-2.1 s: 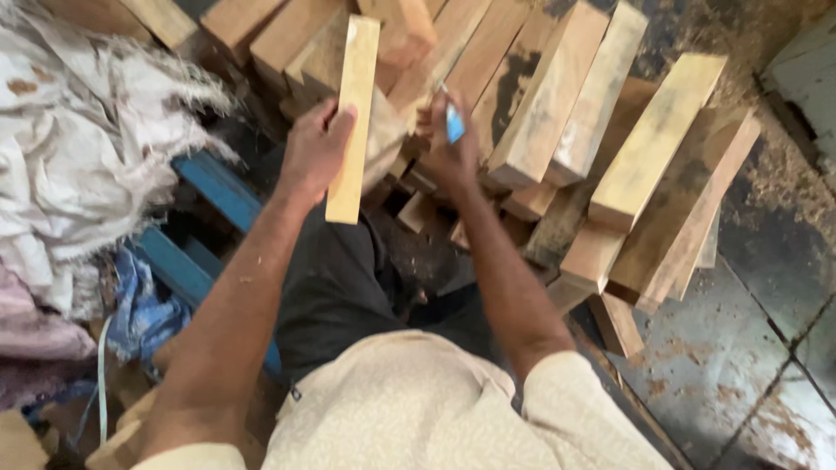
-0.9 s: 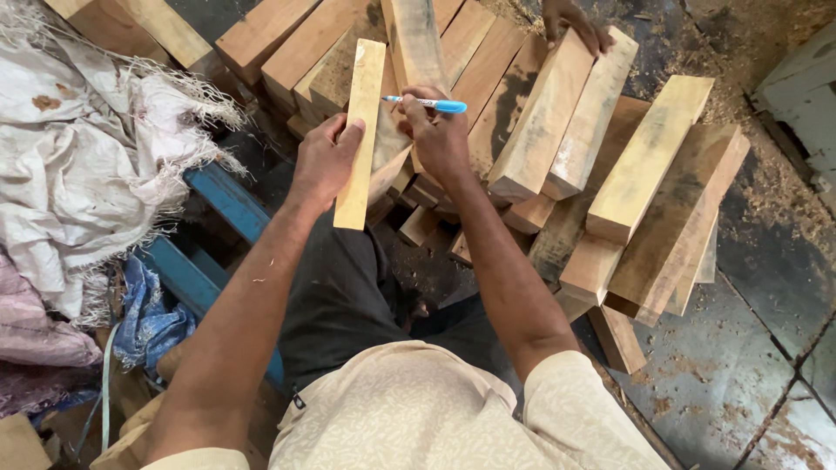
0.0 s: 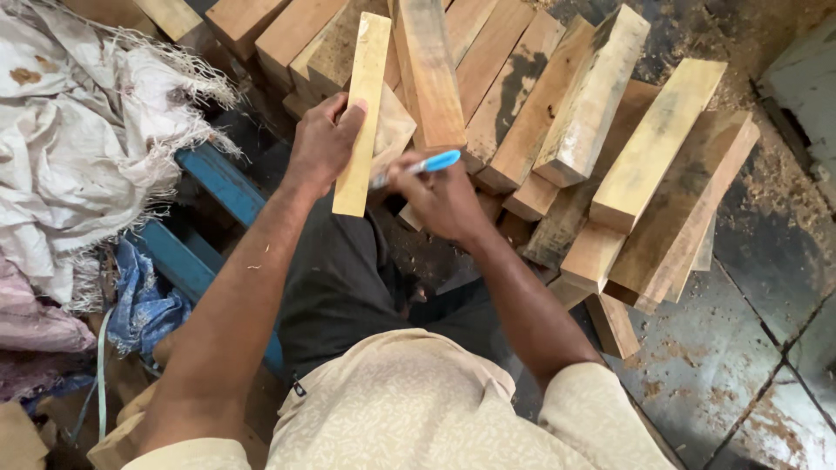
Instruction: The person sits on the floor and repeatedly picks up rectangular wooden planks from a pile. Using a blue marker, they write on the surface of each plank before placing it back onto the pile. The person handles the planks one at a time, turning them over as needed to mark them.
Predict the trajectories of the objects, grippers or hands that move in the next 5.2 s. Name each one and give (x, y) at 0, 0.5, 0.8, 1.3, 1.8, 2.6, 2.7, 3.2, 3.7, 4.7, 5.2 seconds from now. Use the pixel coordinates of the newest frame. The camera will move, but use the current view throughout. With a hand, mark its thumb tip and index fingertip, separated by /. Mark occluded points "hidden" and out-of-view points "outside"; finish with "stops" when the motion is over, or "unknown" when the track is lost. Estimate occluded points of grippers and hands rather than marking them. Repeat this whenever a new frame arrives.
flat yellow wooden strip: (362, 115) (359, 115) (303, 118) (301, 128) (324, 108) (337, 107) (337, 105) (334, 106) (338, 105) (338, 109) (212, 178)
blue and white marker: (418, 167) (427, 138) (445, 112) (383, 129) (390, 132) (391, 135) (391, 133) (427, 86) (401, 77) (412, 166) (377, 159)
pale grey-stained wooden block: (389, 131) (389, 131) (389, 131) (347, 141) (364, 114) (367, 124) (366, 122) (367, 127) (367, 127) (367, 127) (349, 130)
left hand: (360, 105)/(364, 109) (358, 105)/(362, 109) (293, 108)/(310, 102) (288, 118)/(299, 107) (317, 97)/(332, 103) (335, 96)/(341, 103) (335, 93)/(341, 99) (332, 93)/(335, 96) (336, 93)/(338, 94) (335, 98)/(338, 99) (193, 169)/(212, 167)
right hand: (392, 172)/(383, 176) (394, 142)/(397, 144) (418, 154)/(422, 94) (343, 178)/(366, 105) (334, 152)/(384, 123) (346, 154)/(388, 128) (343, 159)/(390, 124) (408, 76)/(400, 68) (379, 70)/(374, 69) (378, 164)/(375, 163) (324, 172)/(378, 130)

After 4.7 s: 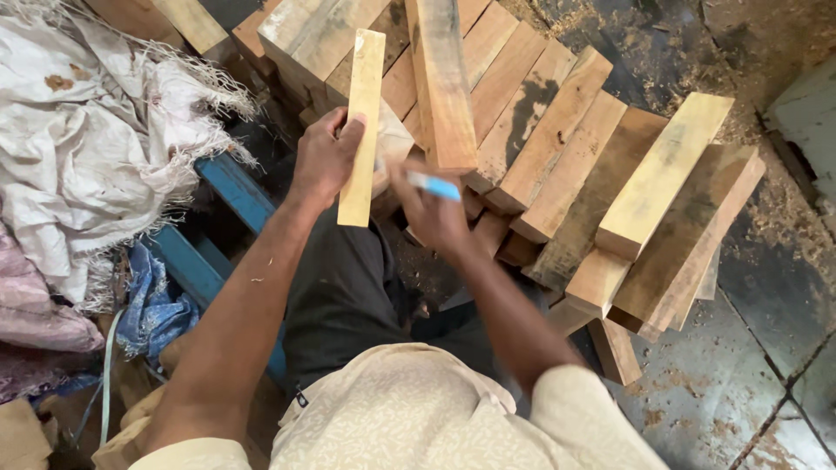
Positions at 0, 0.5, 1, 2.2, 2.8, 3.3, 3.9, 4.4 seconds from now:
flat yellow wooden strip: (362, 128) (239, 187) (228, 150) (221, 184) (260, 159) (314, 146) (358, 142) (355, 132)
blue and white marker: (428, 184) (394, 176) (523, 63) (427, 159) (434, 149) (441, 138) (428, 145) (476, 138)
pale grey-stained wooden block: (389, 146) (370, 147) (434, 102) (584, 126) stops
reddish wooden block with grey streak: (441, 78) (441, 78) (441, 78) (441, 78) (442, 129) (379, 152) (390, 149) (390, 153)
left hand: (361, 117)/(362, 118) (224, 178)/(240, 177) (208, 147)/(228, 145) (204, 179)/(225, 178) (239, 154)/(258, 152) (305, 142)/(320, 140) (357, 130)/(365, 138) (355, 122)/(364, 128)
right hand: (397, 181)/(393, 180) (343, 186)/(397, 148) (500, 43)/(477, 30) (467, 164)/(431, 162) (501, 57)/(530, 33) (353, 172)/(419, 144) (353, 185)/(406, 146) (459, 128)/(463, 102)

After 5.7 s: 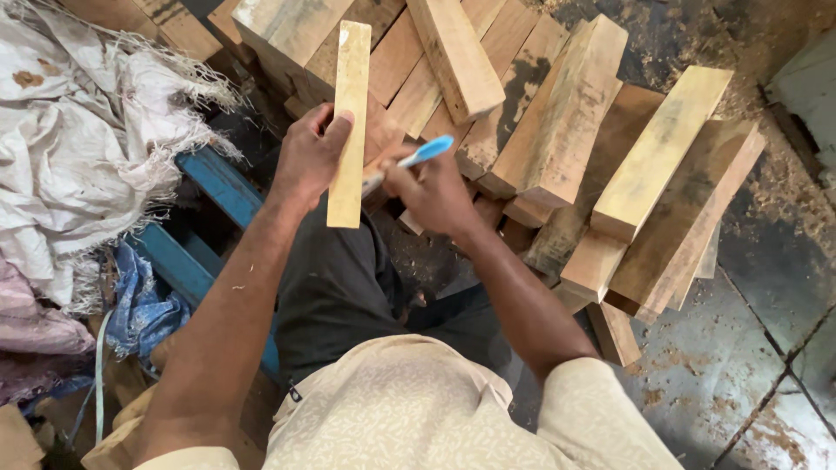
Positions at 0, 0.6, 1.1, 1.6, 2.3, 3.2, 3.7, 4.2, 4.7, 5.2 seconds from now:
flat yellow wooden strip: (349, 125) (269, 138) (308, 131) (337, 124) (337, 118) (342, 117) (341, 121) (138, 147) (196, 172) (214, 168)
blue and white marker: (410, 161) (396, 112) (388, 139) (392, 143) (452, 103) (408, 87) (403, 175) (309, 161) (349, 148) (355, 204)
reddish wooden block with grey streak: (380, 138) (357, 143) (352, 126) (369, 128) (373, 138) (373, 138) (373, 138) (368, 145) (407, 127) (415, 112)
left hand: (347, 115)/(352, 116) (254, 126)/(270, 119) (296, 124)/(314, 117) (333, 112)/(343, 116) (334, 110)/(337, 112) (340, 109)/(344, 107) (340, 113)/(343, 110) (120, 154)/(142, 148) (177, 169)/(201, 164) (192, 160)/(216, 157)
right hand: (386, 163)/(383, 174) (387, 166)/(372, 85) (332, 165)/(390, 116) (337, 163)/(396, 122) (432, 92)/(432, 77) (383, 82)/(379, 78) (376, 189)/(376, 186) (316, 191)/(313, 179) (355, 174)/(361, 164) (358, 199)/(355, 193)

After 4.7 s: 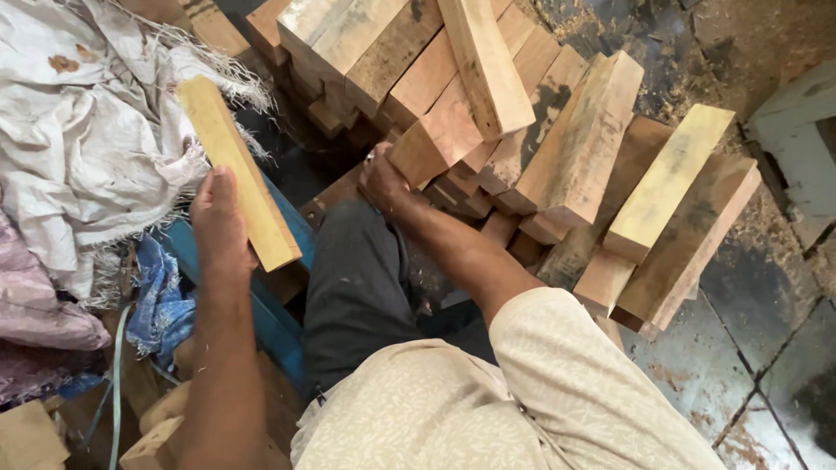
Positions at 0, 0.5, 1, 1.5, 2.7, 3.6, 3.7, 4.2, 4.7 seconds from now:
flat yellow wooden strip: (238, 174) (255, 171) (257, 173) (253, 152) (369, 152) (366, 148) (368, 149) (371, 145) (371, 140)
blue and white marker: (370, 158) (373, 214) (394, 152) (416, 88) (402, 181) (481, 177) (489, 158) (454, 118) (432, 113)
reddish wooden block with grey streak: (431, 144) (445, 132) (451, 127) (381, 85) (398, 161) stops
left hand: (221, 169)/(243, 166) (236, 162)/(257, 160) (240, 167)/(260, 165) (236, 153)/(255, 148) (371, 141)/(376, 142) (364, 139)/(370, 134) (368, 138)/(373, 134) stops
right hand: (373, 184)/(379, 174) (377, 210)/(374, 203) (391, 180)/(377, 156) (406, 150)/(436, 111) (346, 191)/(412, 174) (470, 179)/(455, 183) (483, 159)/(463, 161) (422, 111)/(419, 110) (403, 112)/(402, 106)

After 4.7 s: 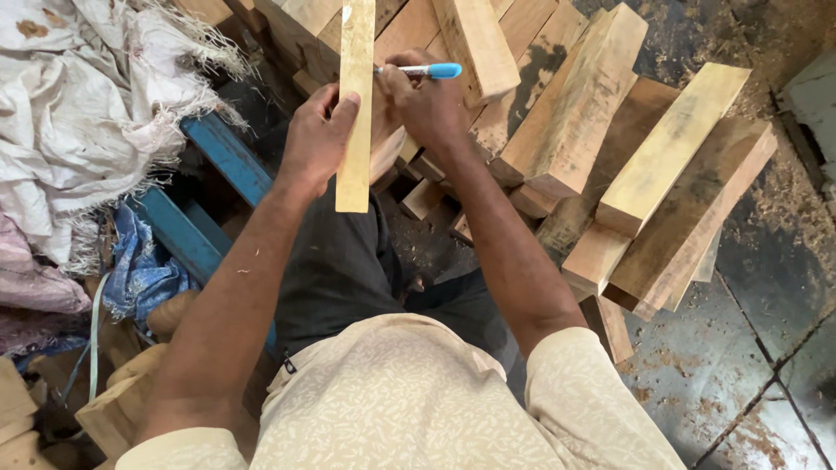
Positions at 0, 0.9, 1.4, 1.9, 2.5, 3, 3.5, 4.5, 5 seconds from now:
flat yellow wooden strip: (355, 102) (296, 122) (347, 98) (356, 102) (357, 90) (357, 98) (353, 92) (278, 142) (265, 156)
blue and white marker: (421, 70) (407, 87) (405, 131) (401, 133) (463, 63) (432, 58) (409, 201) (652, 84) (518, 100)
reddish wooden block with grey streak: (385, 128) (378, 118) (386, 103) (388, 106) (388, 118) (388, 118) (388, 118) (593, 147) (642, 103)
light tan wooden block: (477, 44) (477, 44) (477, 44) (477, 44) (477, 44) (477, 44) (477, 44) (477, 44) (487, 16)
left hand: (355, 97)/(361, 93) (282, 112)/(297, 104) (343, 82)/(356, 86) (355, 86)/(363, 94) (355, 79)/(352, 77) (357, 84)/(352, 80) (352, 82)/(353, 81) (265, 131)/(280, 133) (250, 145)/(264, 146)
right hand: (389, 70)/(389, 64) (402, 145)/(371, 66) (349, 136)/(405, 104) (350, 142)/(410, 103) (440, 53)/(432, 44) (403, 54)/(400, 54) (388, 215)/(385, 216) (594, 81)/(666, 84) (472, 109)/(542, 82)

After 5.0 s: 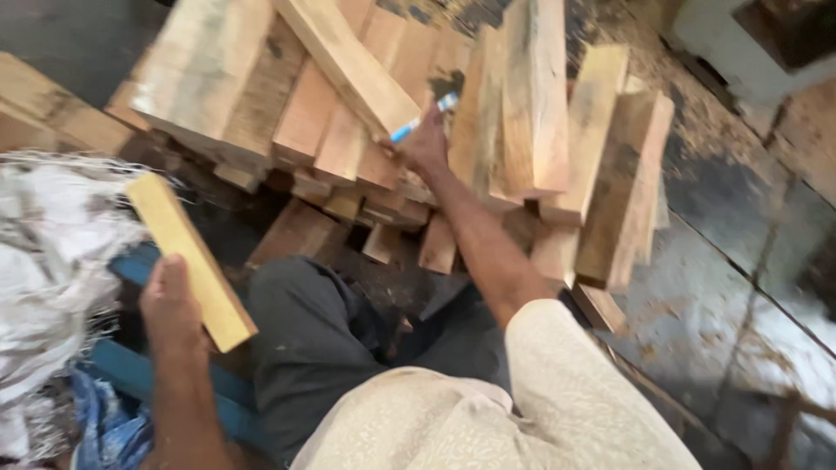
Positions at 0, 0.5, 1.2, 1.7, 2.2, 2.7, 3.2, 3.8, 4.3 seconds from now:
flat yellow wooden strip: (192, 262) (191, 265) (233, 212) (229, 202) (260, 186) (286, 200) (376, 201) stops
blue and white marker: (421, 120) (465, 122) (323, 160) (330, 184) (324, 194) (332, 187) (421, 200) (429, 216) (428, 189)
light tan wooden block: (350, 68) (386, 104) (311, 209) (278, 186) (292, 181) (312, 180) (404, 182) (399, 210) (399, 210)
left hand: (171, 259)/(188, 253) (176, 259)/(194, 255) (220, 213)/(234, 206) (211, 201)/(228, 193) (251, 174)/(266, 173) (269, 173)/(271, 188) (370, 181)/(374, 172) (373, 200)/(374, 195) (375, 199)/(380, 196)
right hand: (383, 142)/(437, 98) (402, 141)/(466, 90) (301, 192)/(316, 144) (299, 236)/(316, 160) (282, 228)/(311, 167) (292, 214)/(329, 176) (379, 219)/(417, 185) (409, 216)/(421, 198) (414, 182)/(408, 177)

